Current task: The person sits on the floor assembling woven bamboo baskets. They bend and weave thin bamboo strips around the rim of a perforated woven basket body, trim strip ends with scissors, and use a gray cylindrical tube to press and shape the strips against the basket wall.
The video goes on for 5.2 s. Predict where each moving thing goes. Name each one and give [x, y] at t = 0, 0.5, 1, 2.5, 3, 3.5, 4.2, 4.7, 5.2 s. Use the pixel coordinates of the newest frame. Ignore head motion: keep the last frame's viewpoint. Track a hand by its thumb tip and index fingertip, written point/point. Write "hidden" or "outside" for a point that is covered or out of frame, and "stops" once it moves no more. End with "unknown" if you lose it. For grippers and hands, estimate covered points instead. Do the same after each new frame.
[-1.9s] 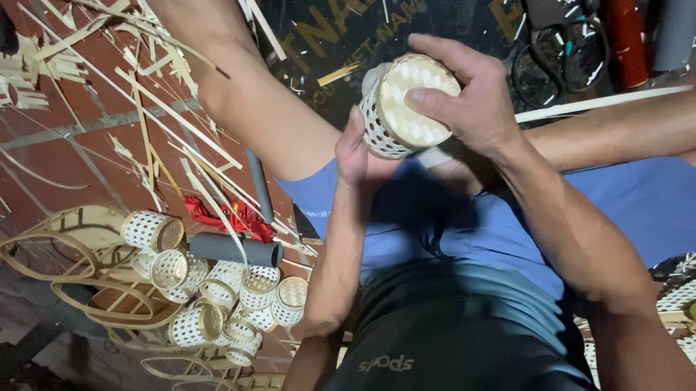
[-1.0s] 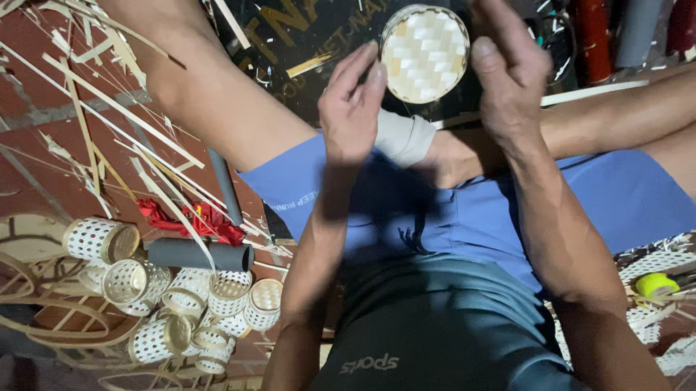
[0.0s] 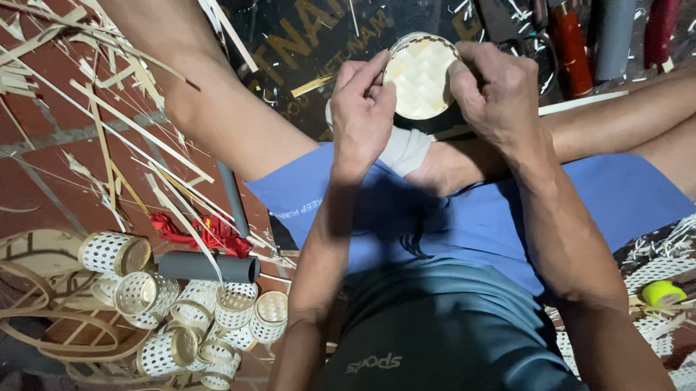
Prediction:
small woven bamboo basket: [421, 76] [413, 69] [424, 35] [438, 5] stops
flat bamboo strip: hidden hidden hidden hidden hidden hidden [400, 41] [407, 24] outside
left hand: [374, 93]/[373, 65] [390, 65]/[379, 42] [385, 58]/[375, 36] [355, 80]/[358, 74] [353, 77]/[356, 71] [335, 33]/[344, 1] [393, 70]/[398, 18] [400, 46]/[418, 18] outside
right hand: [454, 69]/[450, 61] [451, 66]/[450, 42] [469, 18]/outside unknown

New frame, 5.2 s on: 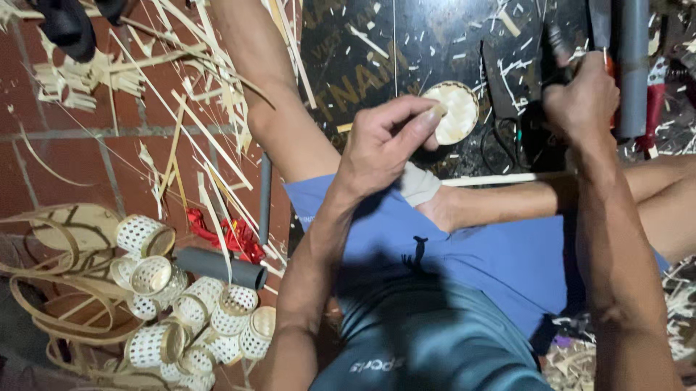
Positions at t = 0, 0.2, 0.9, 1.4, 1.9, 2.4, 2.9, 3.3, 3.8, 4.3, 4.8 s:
flat bamboo strip: [438, 110] [451, 104] [468, 127] [476, 138] [468, 161] [461, 139] [457, 154] [458, 118] [347, 110] [451, 130] [452, 135]
dark metal pliers: [557, 52] [538, 74] [493, 152] [501, 154] [495, 175] [483, 165] [481, 180] [549, 150] [482, 143] [493, 136] [485, 144]
left hand: [432, 119]/[441, 112] [445, 110]/[451, 102] [466, 136]/[465, 124] [472, 152]/[473, 136] [469, 172]/[463, 162] [458, 156]/[453, 147] [454, 166]/[452, 157] [389, 143]/[399, 127] [263, 79]/[284, 67] [441, 139]/[445, 122] [449, 148]/[457, 134]
right hand: [549, 86]/[566, 69] [536, 123]/[540, 115] [499, 174]/[509, 169] [505, 177]/[514, 170] [498, 212]/[497, 204] [488, 196]/[500, 192] [498, 222]/[478, 206] [540, 183]/[544, 170] [502, 180]/[502, 164] [518, 159]/[519, 143] [508, 159]/[515, 157]

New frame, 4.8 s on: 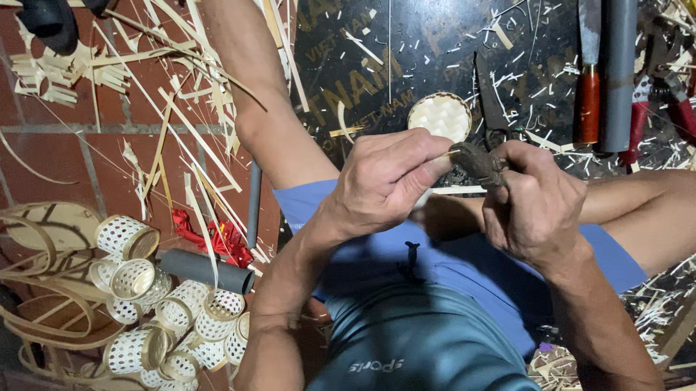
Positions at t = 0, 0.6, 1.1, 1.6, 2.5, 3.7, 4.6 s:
flat bamboo strip: [446, 153] [443, 160] [440, 160] [435, 162] [389, 148] [459, 184] [464, 216]
dark metal pliers: [478, 164] [467, 174] [470, 179] [461, 173] hidden [569, 73] [569, 73]
knife with orange-red handle: [588, 81] [588, 81] [588, 81] [588, 81] [588, 81] [502, 203] [476, 235]
left hand: [443, 166]/[451, 153] [437, 174]/[440, 167] [436, 171]/[437, 166] [424, 174]/[428, 164] [393, 157]/[400, 135] [443, 187]/[459, 167] [453, 219]/[473, 211]
right hand: [499, 175]/[507, 175] [492, 222]/[490, 215] [478, 199]/[489, 199] [469, 207]/[470, 191] [517, 134]/[516, 117] [539, 223]/[489, 204] [508, 255]/[479, 221]

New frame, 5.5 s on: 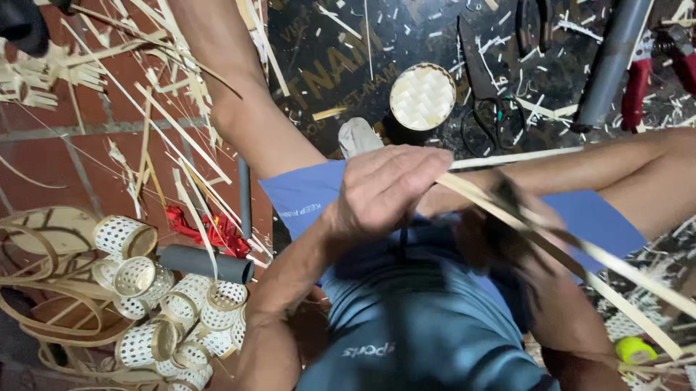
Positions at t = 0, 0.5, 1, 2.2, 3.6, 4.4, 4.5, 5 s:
flat bamboo strip: [511, 217] [570, 192] [520, 10] [620, 40] [423, 71] [424, 76] stops
knife with orange-red handle: [502, 212] [492, 148] [556, 98] stops
thin bamboo strip: [598, 254] [608, 194] [528, 12] [643, 33] hidden hidden hidden hidden
left hand: [444, 178]/[444, 159] [460, 152]/[454, 120] outside outside [409, 138]/[412, 122] [403, 132]/[410, 125] [403, 132]/[409, 126] [397, 139]/[404, 129]
right hand: [492, 222]/[466, 184] [494, 168]/[483, 144] [556, 60]/[576, 17] outside [453, 146]/[444, 134] [448, 141]/[438, 129] [446, 141]/[436, 129] [424, 152]/[421, 134]

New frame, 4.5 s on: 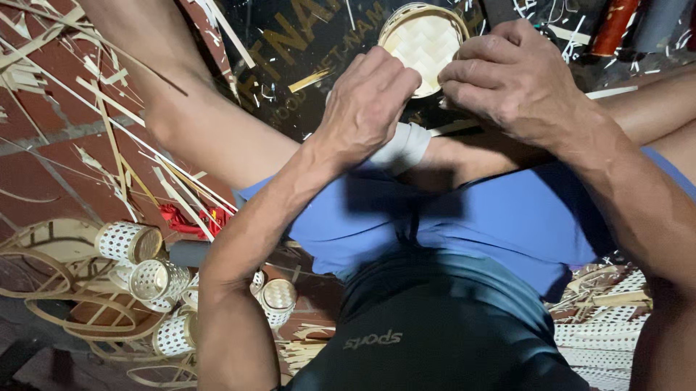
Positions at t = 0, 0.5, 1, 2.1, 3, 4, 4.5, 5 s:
small woven bamboo basket: [423, 48] [419, 47] [415, 41] [424, 32] [416, 40] [420, 46] [414, 40] [412, 44]
flat bamboo strip: [424, 11] [420, 15] [417, 8] outside [411, 82] [457, 50] [454, 47] [418, 82]
left hand: [405, 96]/[412, 87] [399, 105]/[406, 91] [392, 102]/[392, 97] [390, 43]/[397, 7] [387, 96]/[401, 78] [394, 101]/[412, 82] [395, 96]/[412, 77] [388, 101]/[403, 80]
right hand: [463, 99]/[449, 85] [434, 120]/[429, 98] [431, 100]/[419, 82] [407, 97]/[402, 75] [429, 85]/[424, 71] [441, 55]/[441, 34] unknown

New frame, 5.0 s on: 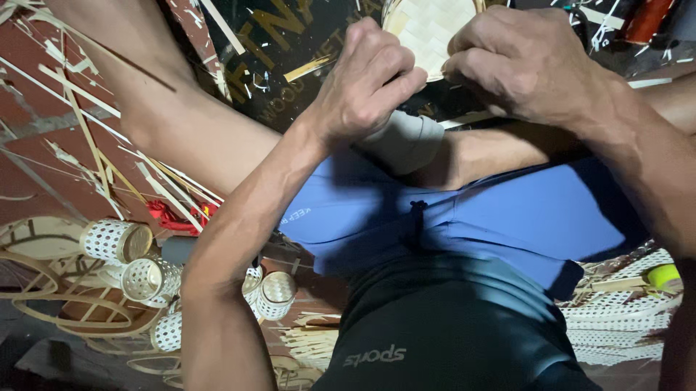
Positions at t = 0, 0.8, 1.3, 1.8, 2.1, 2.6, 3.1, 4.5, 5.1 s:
small woven bamboo basket: [433, 30] [434, 5] [442, 15] [445, 49] stops
flat bamboo strip: [437, 74] outside outside [420, 45] [426, 138] [390, 78] outside outside [339, 27]
red-handled pruning shears: hidden hidden hidden outside outside outside outside [538, 168] outside
left hand: [402, 95]/[421, 73] [408, 80]/[422, 64] [415, 88]/[416, 78] [440, 169]/[442, 151] [394, 145]/[405, 124] [374, 86]/[379, 68] [433, 34]/[450, 6] [468, 67]/[474, 57] [162, 169]/[193, 151]
right hand: [465, 79]/[456, 64] [460, 72]/[458, 52] [479, 68]/[488, 58] [552, 32]/[584, 9] [539, 67]/[560, 28] [594, 11]/outside outside [506, 175]/[553, 93] outside

